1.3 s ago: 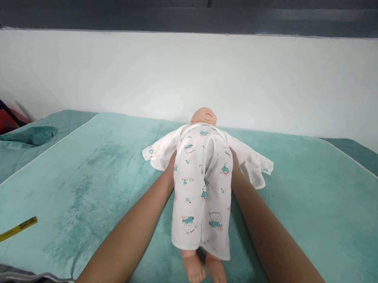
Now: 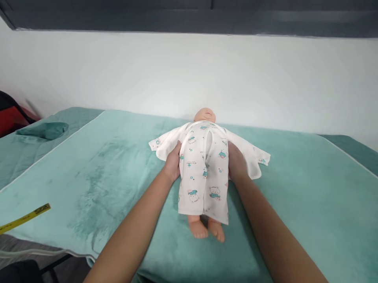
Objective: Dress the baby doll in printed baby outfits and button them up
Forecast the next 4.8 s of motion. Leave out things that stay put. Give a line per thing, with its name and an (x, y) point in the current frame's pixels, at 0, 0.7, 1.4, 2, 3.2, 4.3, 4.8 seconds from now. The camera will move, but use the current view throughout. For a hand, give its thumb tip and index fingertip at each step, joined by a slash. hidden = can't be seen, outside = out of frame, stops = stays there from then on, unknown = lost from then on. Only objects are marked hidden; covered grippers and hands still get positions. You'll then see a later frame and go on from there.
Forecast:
baby doll: (204, 148) (207, 157) stops
white printed baby pants: (204, 169) (200, 181) (199, 189) (204, 210) (200, 198) (216, 206) (216, 206)
left hand: (182, 140)/(192, 143) (176, 211)/(180, 208) (168, 222)/(171, 225) (173, 216)/(175, 219) (187, 236)/(185, 234) (194, 175)/(199, 164) (195, 173)/(197, 160)
right hand: (228, 142)/(220, 143) (198, 214)/(192, 211) (223, 231)/(219, 218) (231, 254)/(231, 258) (220, 251)/(222, 255) (230, 178)/(226, 176) (227, 183)/(226, 185)

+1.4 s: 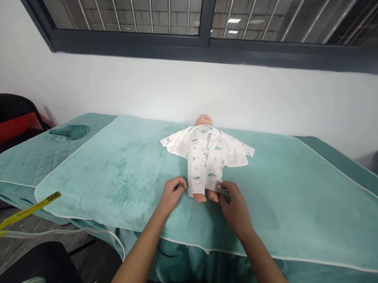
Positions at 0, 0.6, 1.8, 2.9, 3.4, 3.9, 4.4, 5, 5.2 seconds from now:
white printed baby pants: (206, 160) (209, 160) (207, 160) (214, 167) stops
left hand: (183, 189)/(185, 191) (186, 186)/(187, 188) (197, 197)/(196, 195) (198, 164)/(202, 156) (199, 161)/(200, 152) (195, 161)/(194, 162) (196, 169)/(193, 171) (183, 160)/(186, 164) (173, 154)/(172, 151)
right hand: (221, 194)/(218, 186) (226, 198)/(227, 202) (220, 206)/(221, 208) (225, 164)/(222, 163) (223, 168)/(222, 170) (224, 167)/(220, 170) (229, 169)/(230, 175) (237, 169)/(232, 170) (247, 163)/(246, 160)

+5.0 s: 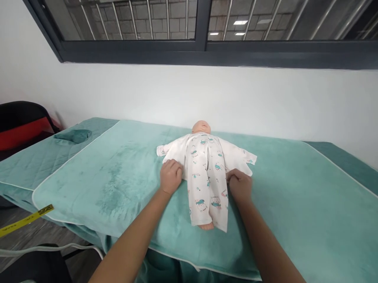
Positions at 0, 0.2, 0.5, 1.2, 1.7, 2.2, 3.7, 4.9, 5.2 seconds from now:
white printed baby shirt: (205, 153) (205, 153) (205, 153) (197, 149) (194, 151) (195, 151) (204, 148) stops
left hand: (176, 168)/(180, 171) (167, 160)/(166, 157) (171, 159)/(167, 155) (170, 158)/(169, 159) (166, 155)/(167, 155) (179, 163)/(182, 161) (196, 134)/(197, 136) (201, 129)/(201, 131) (204, 130)/(203, 132)
right hand: (234, 178)/(228, 179) (245, 172)/(245, 169) (237, 168)/(243, 170) (207, 151)/(207, 154) (187, 142)/(191, 139) (189, 141)/(189, 141) (211, 133)/(211, 136) (208, 132)/(207, 135) (207, 132)/(206, 134)

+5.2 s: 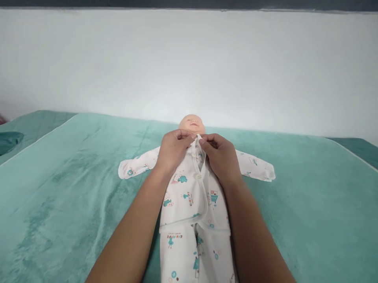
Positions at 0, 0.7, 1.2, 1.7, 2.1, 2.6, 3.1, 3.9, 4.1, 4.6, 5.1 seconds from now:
left hand: (197, 137)/(196, 139) (196, 141)/(194, 136) (195, 144)/(190, 133) (192, 145)/(190, 134) (193, 141)/(193, 130) (193, 145)/(195, 138) (192, 143)/(188, 135) (194, 142)/(194, 145) (194, 141)/(193, 143) (192, 138)/(192, 138) (190, 141)/(197, 140)
right hand: (203, 142)/(200, 144) (196, 147)/(192, 148) (198, 146)/(196, 143) (202, 147)/(198, 140) (201, 146)/(197, 142) (201, 147)/(197, 141) (201, 146)/(197, 141) (203, 146)/(198, 143) (204, 147)/(197, 145) (206, 148)/(193, 146) (210, 147)/(196, 144)

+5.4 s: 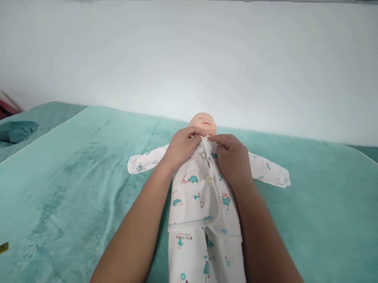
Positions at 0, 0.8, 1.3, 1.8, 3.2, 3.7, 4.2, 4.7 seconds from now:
left hand: (200, 139)/(208, 139) (193, 154)/(202, 154) (199, 158)/(205, 159) (202, 160)/(203, 161) (204, 157)/(206, 165) (201, 164)/(204, 164) (201, 163)/(203, 165) (204, 162)/(201, 166)
right hand: (223, 148)/(208, 141) (220, 151)/(203, 144) (204, 158)/(213, 164) (214, 160)/(216, 169) (210, 167)/(211, 163) (208, 167)/(209, 164) (208, 169)/(209, 165) (207, 165)/(209, 166)

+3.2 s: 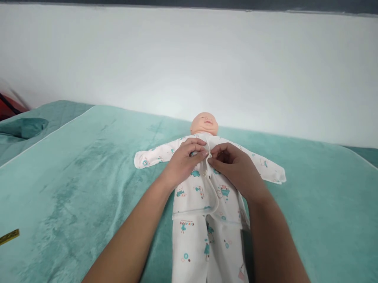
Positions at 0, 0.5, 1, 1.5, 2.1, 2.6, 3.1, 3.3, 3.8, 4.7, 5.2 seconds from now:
left hand: (206, 151)/(207, 159) (203, 158)/(206, 158) (203, 157)/(205, 159) (206, 156)/(203, 160) (205, 157)/(206, 162) (207, 158)/(207, 164) (207, 158)/(208, 161) (207, 157)/(207, 161) (203, 153)/(208, 150) (202, 153)/(206, 150) (202, 158)/(204, 161)

